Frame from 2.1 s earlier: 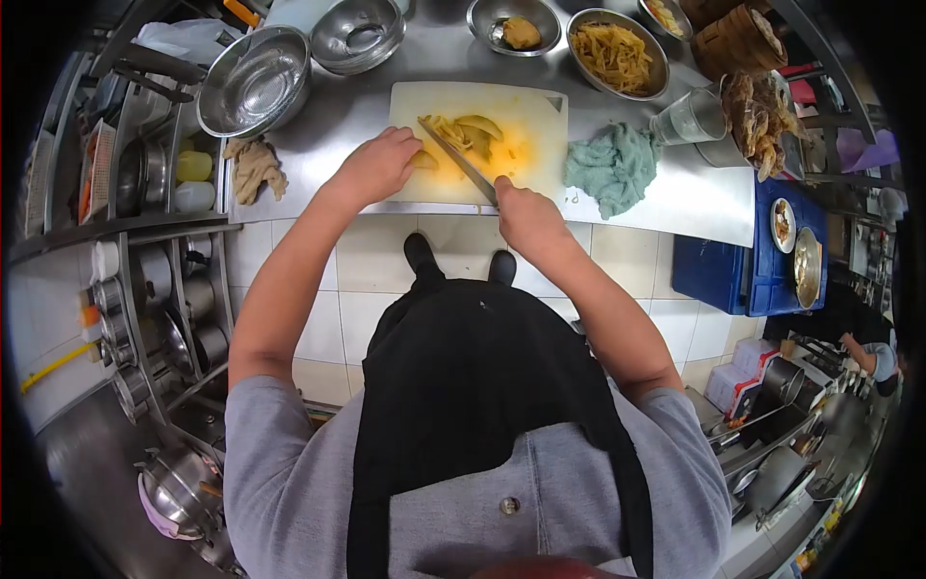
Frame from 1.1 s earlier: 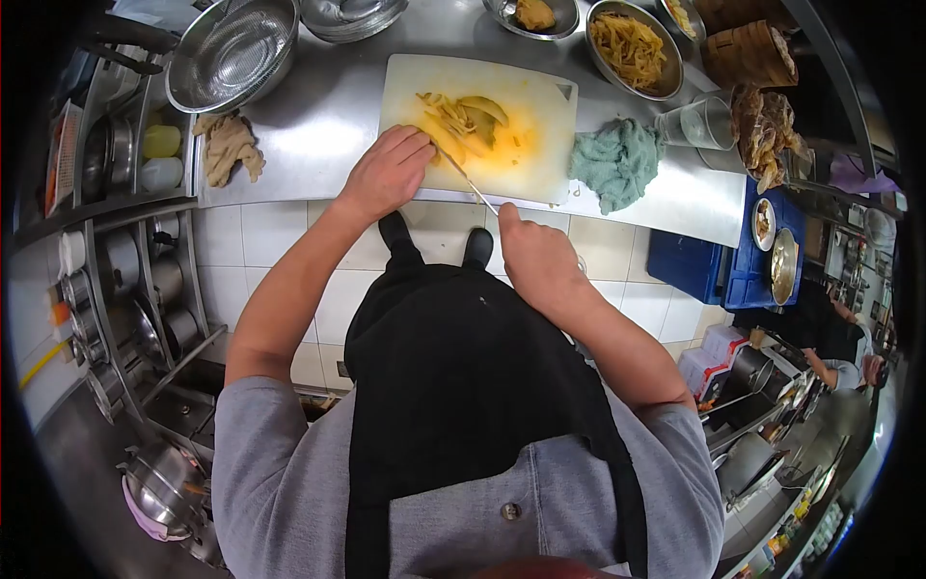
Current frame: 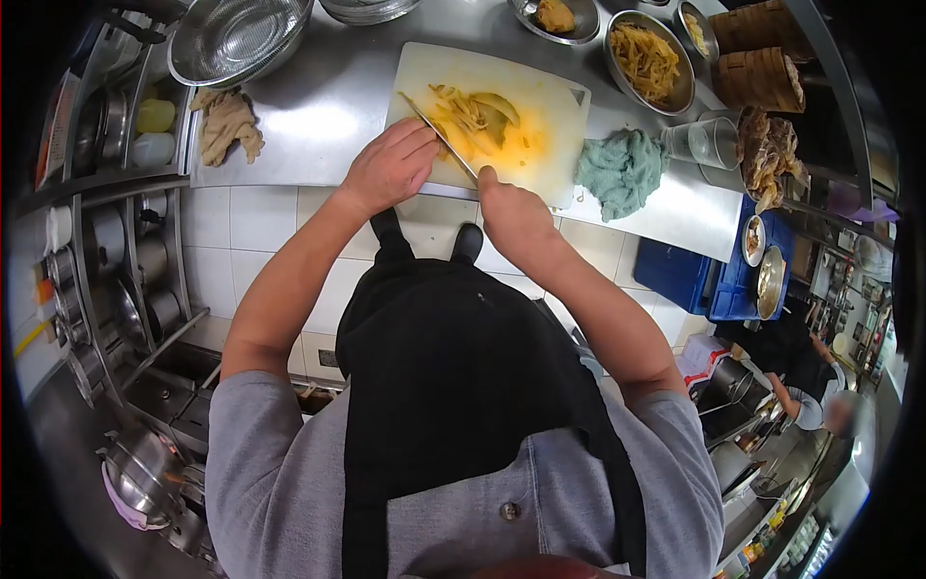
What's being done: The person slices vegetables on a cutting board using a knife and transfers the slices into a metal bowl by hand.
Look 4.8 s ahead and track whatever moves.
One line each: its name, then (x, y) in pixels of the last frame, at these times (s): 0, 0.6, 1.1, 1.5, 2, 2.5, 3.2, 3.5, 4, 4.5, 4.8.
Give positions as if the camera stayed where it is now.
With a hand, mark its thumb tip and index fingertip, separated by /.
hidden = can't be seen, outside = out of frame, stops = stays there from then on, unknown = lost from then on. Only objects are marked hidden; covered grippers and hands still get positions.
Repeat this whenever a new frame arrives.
kitchen knife: (446, 143) (454, 154) (476, 178) (464, 170) (444, 148) (487, 187) (484, 191) (466, 170) (485, 190) (462, 177) (473, 183)
pickled vegetable piece: (437, 149) (437, 146) (433, 136) (433, 135) (434, 130) (432, 133) (434, 131) (435, 129) (429, 131) stops
right hand: (500, 215)/(496, 196) (506, 217)/(501, 201) (529, 243)/(525, 222) (513, 223)/(509, 207) (499, 208)/(494, 190) (541, 249)/(536, 230) (545, 260)/(541, 241) (518, 233)/(512, 211) (539, 251)/(534, 233) (518, 232)/(512, 214) (534, 241)/(526, 221)

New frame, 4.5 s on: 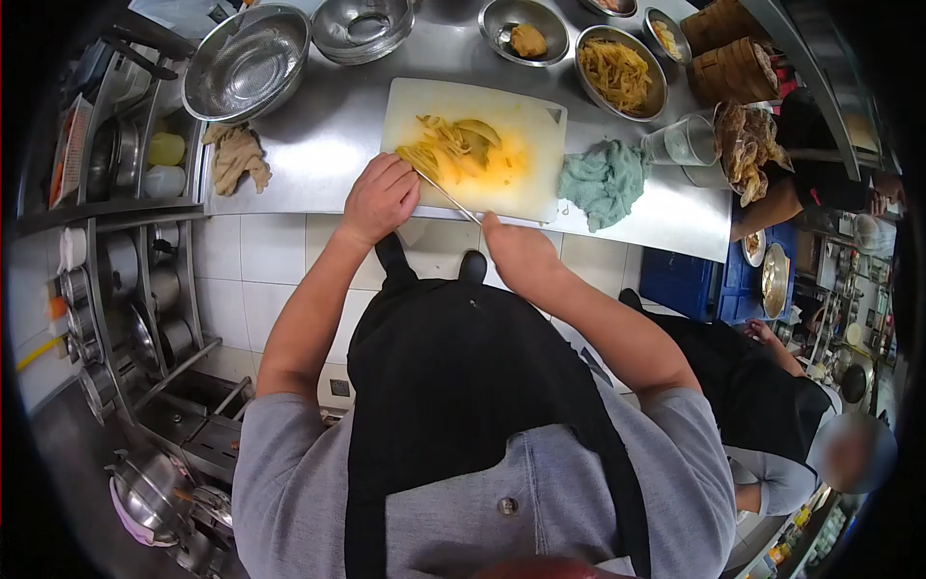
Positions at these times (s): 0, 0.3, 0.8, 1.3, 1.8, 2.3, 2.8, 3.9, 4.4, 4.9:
kitchen knife: (450, 198) (460, 203) (474, 219) (450, 198) (470, 204) (448, 192) (447, 192) (469, 156) (477, 154) (459, 170)
pickled vegetable piece: (417, 159) (414, 159) (414, 160) (414, 160) (444, 161) hidden hidden hidden hidden hidden
pickled vegetable piece: (480, 130) (480, 130) (480, 130) (480, 130) (480, 130) (486, 131) (481, 138) (426, 129) (423, 161) (430, 167)
pile of sliced vegetable strips: (446, 139) (446, 139) (446, 139) (446, 139) (446, 139) (446, 139) (446, 139) (452, 127) (464, 125) (463, 126)
left hand: (415, 182)/(414, 177) (412, 183)/(413, 179) (413, 185)/(414, 177) (411, 188)/(414, 179) (436, 151)/(439, 137) (478, 123)/(481, 118) (469, 138)/(480, 132) (412, 130)/(416, 117) (408, 161)/(416, 141) (408, 169)/(423, 148)
right hand: (506, 247)/(499, 230) (520, 253)/(511, 235) (528, 265)/(522, 249) (508, 248)/(501, 231) (518, 250)/(514, 237) (496, 245)/(493, 230) (494, 245)/(491, 229) (515, 203)/(513, 194) (519, 206)/(518, 191) (508, 227)/(503, 207)

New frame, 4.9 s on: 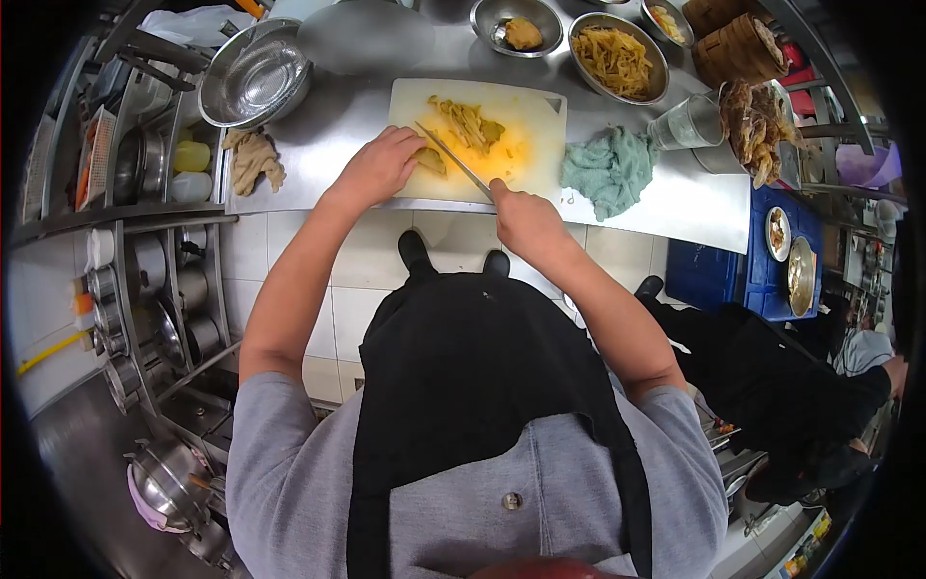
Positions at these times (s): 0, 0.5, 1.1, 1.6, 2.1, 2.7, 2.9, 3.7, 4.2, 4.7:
kitchen knife: (459, 162) (462, 160) (497, 150) (468, 166) (474, 182) (467, 171) (466, 173) (475, 184) (488, 194) (496, 205)
left hand: (409, 163)/(423, 143) (425, 173)/(432, 155) (434, 120)/(451, 98) (424, 167)/(425, 144) (426, 165)/(436, 146) (433, 178)/(441, 162) stops
right hand: (510, 217)/(504, 197) (513, 213)/(509, 197) (541, 206)/(538, 187) (521, 220)/(515, 201) (516, 224)/(513, 211) (516, 232)/(514, 216) (520, 232)/(516, 217) (529, 237)/(520, 221) (542, 245)/(534, 228) (551, 254)/(542, 237)

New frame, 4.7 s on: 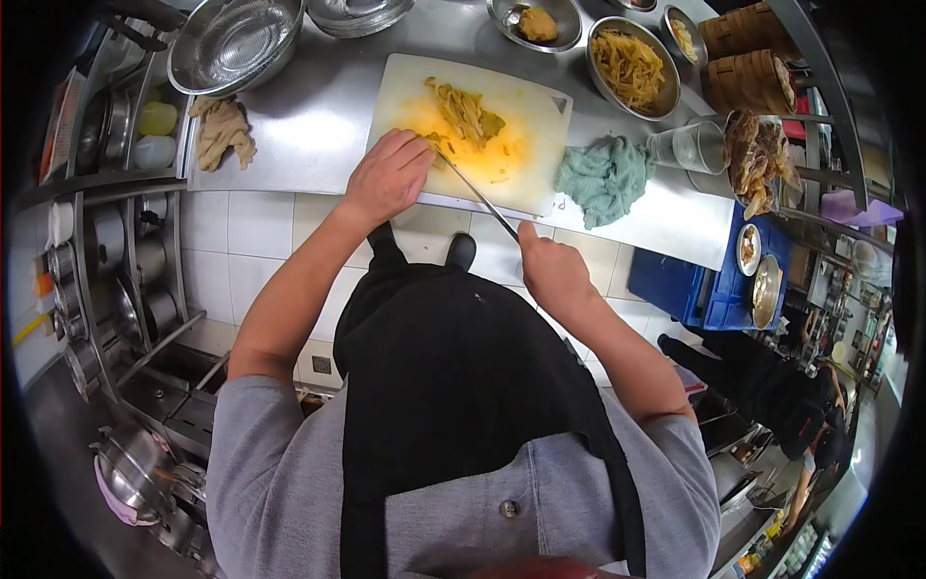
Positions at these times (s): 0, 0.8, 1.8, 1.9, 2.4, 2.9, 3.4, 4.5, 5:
kitchen knife: (486, 204) (474, 191) (432, 150) (444, 165) (454, 174) (478, 194) (459, 182) (444, 169) (460, 181)
right hand: (539, 261)/(531, 243) (528, 255)/(522, 234) (492, 220)/(486, 201) (501, 230)/(492, 210) (509, 230)/(505, 215) (533, 250)/(528, 237) (512, 231)/(504, 216) (506, 224)/(499, 208) (526, 238)/(518, 219)

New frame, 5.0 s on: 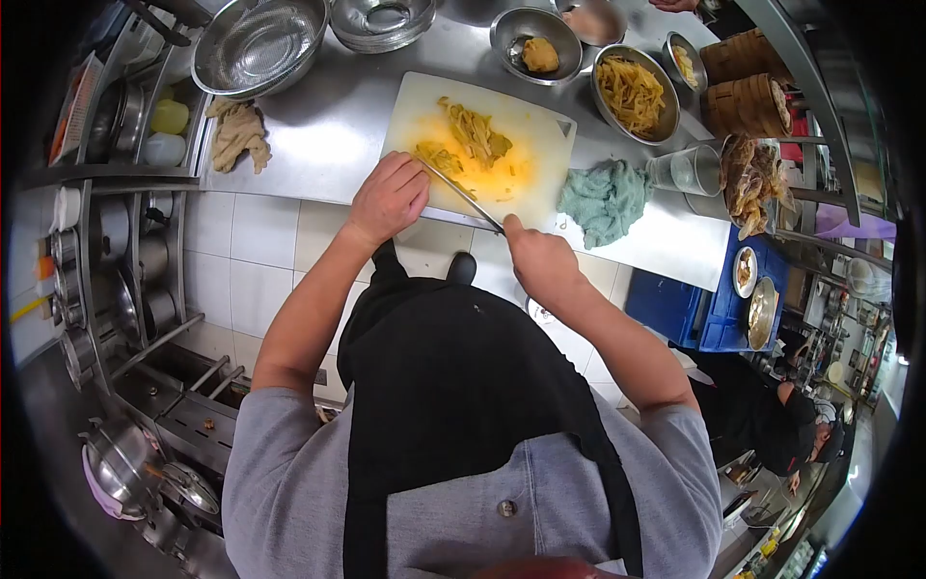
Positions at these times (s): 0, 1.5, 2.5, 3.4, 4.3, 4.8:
kitchen knife: (467, 198) (486, 193) (455, 193) (471, 164) (494, 179) (464, 181)
pickled vegetable piece: (498, 145) (498, 145) (499, 155) (426, 136) (431, 144) (430, 174)
left hand: (423, 183)/(426, 177) (411, 174)/(413, 165) (496, 147)/(503, 146) (415, 146)/(416, 133) (427, 139)/(430, 131) (417, 181)/(422, 167)
right hand: (528, 255)/(522, 237) (536, 246)/(532, 231) (497, 240)/(499, 232) (513, 220)/(510, 207) (516, 242)/(521, 229) (508, 242)/(507, 228)

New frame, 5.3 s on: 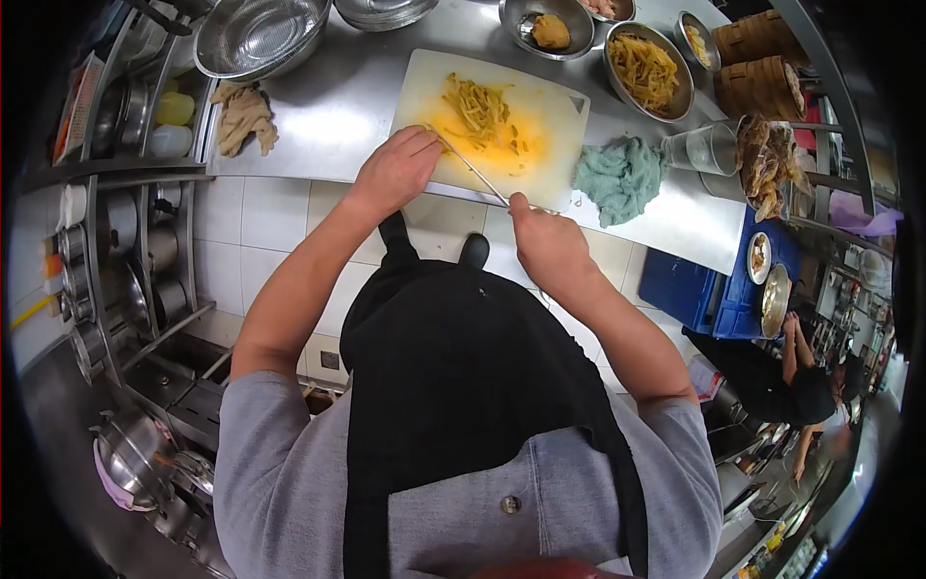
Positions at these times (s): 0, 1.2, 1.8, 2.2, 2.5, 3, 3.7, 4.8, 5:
kitchen knife: (476, 172) (474, 178) (470, 179) (483, 196) (450, 166) (471, 188) (461, 185) (541, 152) (544, 137)
left hand: (431, 161)/(440, 149) (433, 157)/(436, 147) (432, 158)/(433, 148) (424, 162)/(426, 152) (424, 160)/(426, 153) (423, 162)/(425, 153) (418, 162)/(419, 154) (449, 133)/(490, 110) (417, 141)/(402, 112)
right hand: (531, 236)/(525, 217) (529, 235)/(523, 216) (522, 231)/(515, 214) (533, 252)/(527, 230) (504, 225)/(498, 205) (528, 248)/(520, 228) (517, 241)/(510, 222) (557, 217)/(562, 200) (561, 208)/(564, 191)

